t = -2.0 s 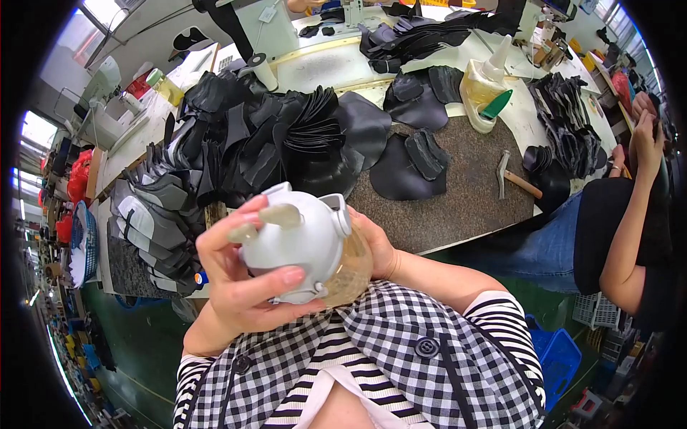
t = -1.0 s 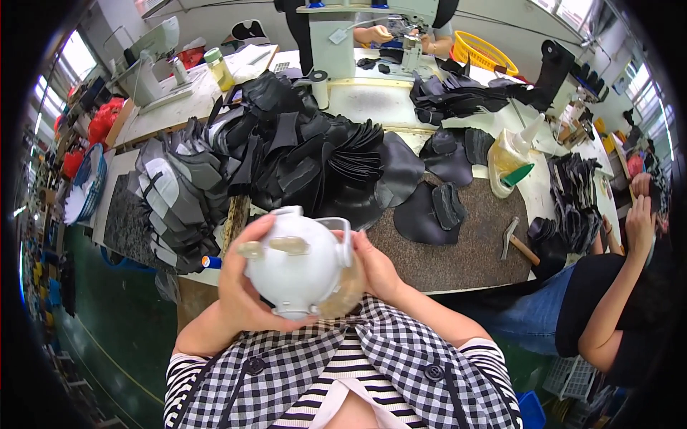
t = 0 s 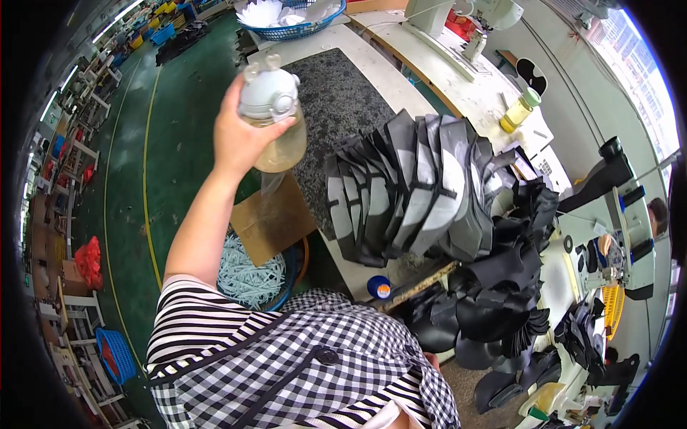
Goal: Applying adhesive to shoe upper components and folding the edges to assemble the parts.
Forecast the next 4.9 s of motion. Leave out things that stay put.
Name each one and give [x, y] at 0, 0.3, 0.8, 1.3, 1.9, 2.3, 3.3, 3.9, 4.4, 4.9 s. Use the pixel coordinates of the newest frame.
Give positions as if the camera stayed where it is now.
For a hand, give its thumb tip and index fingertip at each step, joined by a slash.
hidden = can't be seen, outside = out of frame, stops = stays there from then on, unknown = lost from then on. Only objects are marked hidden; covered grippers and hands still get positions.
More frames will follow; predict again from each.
water bottle with white lid: [273, 116] [355, 87] [376, 87] [342, 81] [383, 106] stops
thick fanned stack of black leather uppers: [507, 338] [507, 338] [507, 338] [507, 338] [507, 338] [507, 338] [513, 353] [517, 334] [511, 360] [510, 359]
left hand: [290, 120]/[250, 74] [368, 91]/[346, 52] [387, 88]/[371, 59] [345, 90]/[328, 56] [427, 97]/[425, 57] [432, 361]/[455, 353] [492, 350]/[506, 351] [515, 326]/[541, 299] [505, 351]/[532, 336] [507, 347]/[535, 333]
right hand: [416, 358]/[421, 356] [414, 364]/[419, 365] [409, 367]/[414, 370] [405, 361]/[409, 367] [409, 351]/[425, 352] [423, 382]/[427, 374] [449, 405]/[446, 401] [449, 403]/[445, 400] [451, 405]/[448, 402] [455, 408]/[451, 405]

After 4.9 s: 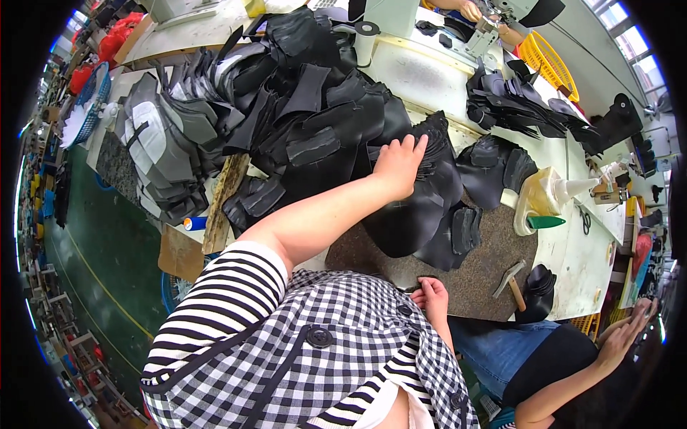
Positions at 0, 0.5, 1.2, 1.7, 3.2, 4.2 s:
thick fanned stack of black leather uppers: [419, 188] [418, 180] [410, 157] [504, 194] [564, 232] [564, 232]
small stack of black leather uppers: [453, 238] [453, 238] [453, 238] [453, 238] [453, 238] [416, 179]
left hand: [404, 177]/[423, 137] [406, 176]/[436, 118] [406, 153]/[403, 127] [542, 181]/[562, 140] [528, 232]/[545, 221] [396, 148]/[412, 137]
right hand: [426, 280]/[419, 280] [424, 281]/[418, 281] [423, 278]/[417, 277] [430, 286]/[429, 282] [455, 309]/[456, 301] [434, 298]/[436, 291]

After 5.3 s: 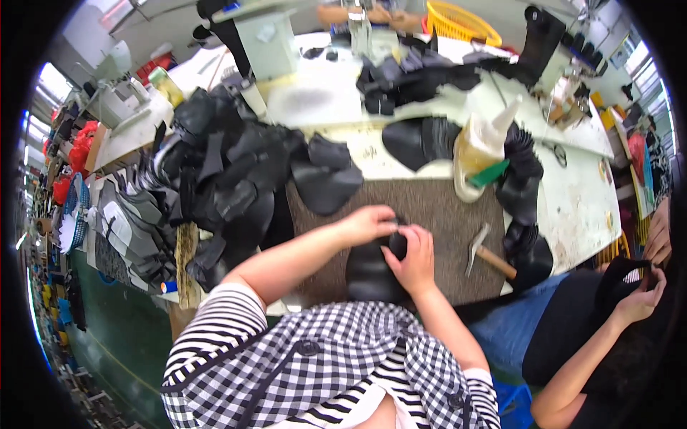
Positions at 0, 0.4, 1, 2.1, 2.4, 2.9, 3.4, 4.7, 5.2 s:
small stack of black leather uppers: [378, 263] [378, 223] [379, 228] stops
black leather shoe upper piece: hidden [377, 274] [408, 292] [418, 310] [421, 308] [414, 310] [420, 306] [428, 306] [415, 290]
left hand: [390, 228]/[393, 219] [386, 204]/[386, 191] [396, 270]/[410, 261] [417, 298]/[422, 289] [393, 284]/[411, 279] [406, 304]/[413, 294] [393, 288]/[411, 278] [409, 288]/[416, 283] [419, 297]/[419, 284]
right hand: [388, 250]/[402, 229] [406, 257]/[408, 248] [426, 288]/[433, 276] [427, 301]/[441, 298] [432, 305]/[439, 296] [424, 311]/[433, 303] [421, 304]/[431, 296] [426, 294]/[456, 265] [430, 292]/[436, 283]

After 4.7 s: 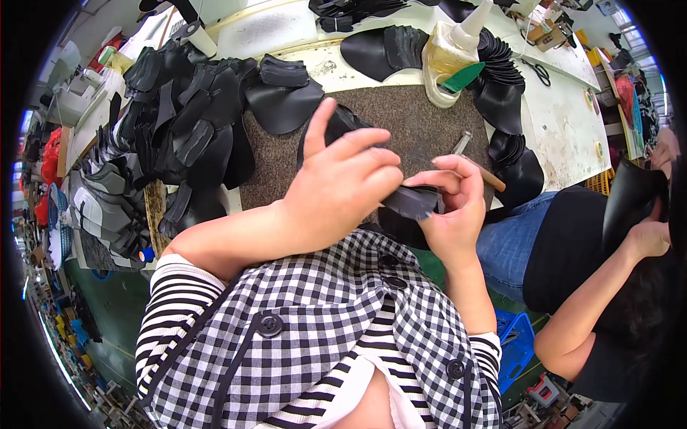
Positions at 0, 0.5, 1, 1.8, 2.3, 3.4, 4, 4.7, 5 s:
black leather shoe upper piece: [408, 211] [389, 194] [386, 191] [397, 207] [396, 229] [397, 207] [405, 200] [408, 195] [406, 194]
left hand: [382, 191]/[387, 182] [395, 201]/[392, 184] [390, 196]/[384, 183] [366, 188]/[387, 179] [359, 215]/[377, 206] [384, 181]/[383, 166] [403, 177]/[400, 169] [388, 160]/[387, 150] [381, 156]/[379, 148]
right hand: [403, 198]/[435, 161] [408, 197]/[414, 184] [407, 196]/[411, 185] [415, 205]/[420, 188] [418, 224]/[423, 213] [406, 188]/[409, 181] [415, 179]/[420, 172] [429, 174]/[433, 167] [430, 173]/[432, 166]

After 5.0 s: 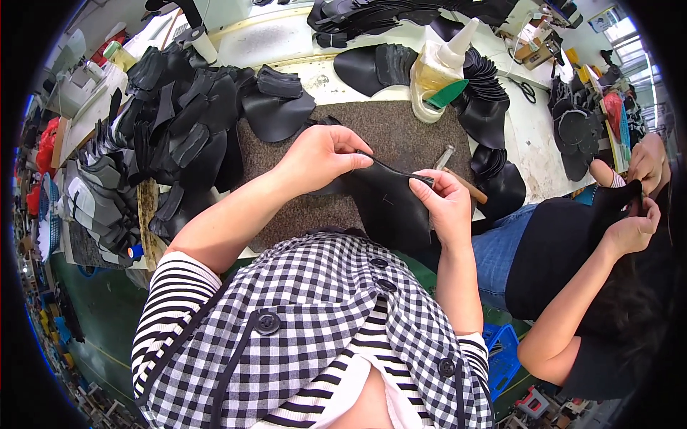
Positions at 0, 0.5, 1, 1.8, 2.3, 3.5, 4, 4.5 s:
small stack of black leather uppers: [322, 124] [322, 124] [322, 124] [322, 124] [321, 161] [311, 191] [302, 167] [244, 178]
black leather shoe upper piece: [389, 201] [387, 202] [387, 204] [405, 201] [406, 172] stops
black leather shoe upper piece: hidden hidden hidden hidden hidden hidden [321, 205] [349, 190]
left hand: [366, 164]/[365, 156] [366, 166]/[366, 158] [367, 168]/[371, 159] [341, 204]/[344, 193] [343, 136]/[338, 132] [325, 163]/[324, 158] [311, 131]/[312, 128] [317, 175]/[333, 158]
right hand: [411, 181]/[414, 174] [413, 182]/[416, 174] [414, 182]/[417, 175] [428, 182]/[429, 168] [360, 179]/[369, 165] [344, 184]/[348, 178] [343, 193]/[344, 182] [374, 182]/[375, 169]

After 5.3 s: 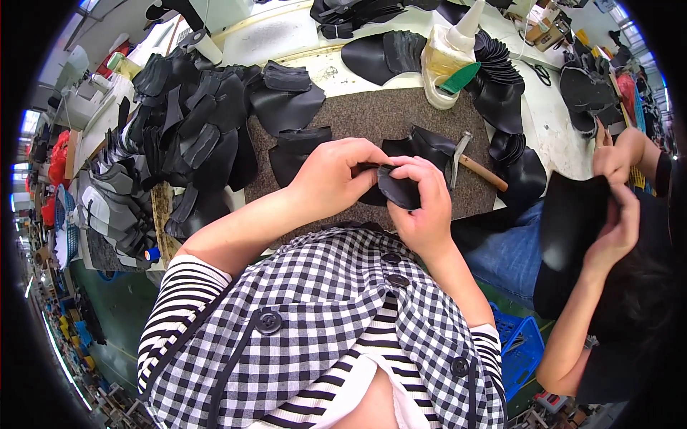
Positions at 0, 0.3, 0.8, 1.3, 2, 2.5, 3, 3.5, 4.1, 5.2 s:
black leather shoe upper piece: [424, 150] [424, 150] [424, 150] [410, 175] [322, 183] stops
black leather shoe upper piece: [389, 188] [372, 202] [371, 203] [359, 225] [310, 262] [309, 279] [313, 282] [314, 273] [304, 278] [306, 270]
left hand: [373, 174]/[388, 161] [363, 188]/[370, 178] [370, 156]/[374, 163] [378, 168]/[383, 161] [297, 241]/[314, 229] [297, 262]/[298, 254] [296, 274]/[297, 265] [289, 255]/[303, 250] [288, 264]/[294, 250] [269, 232]/[290, 237]
right hand: [387, 196]/[400, 172] [378, 199]/[387, 189] [382, 214]/[390, 207] [367, 271]/[375, 262] [326, 257]/[328, 252] [319, 273]/[325, 273] [318, 274]/[325, 276] [318, 267]/[320, 266] [319, 278]/[316, 274] [316, 269]/[314, 260]

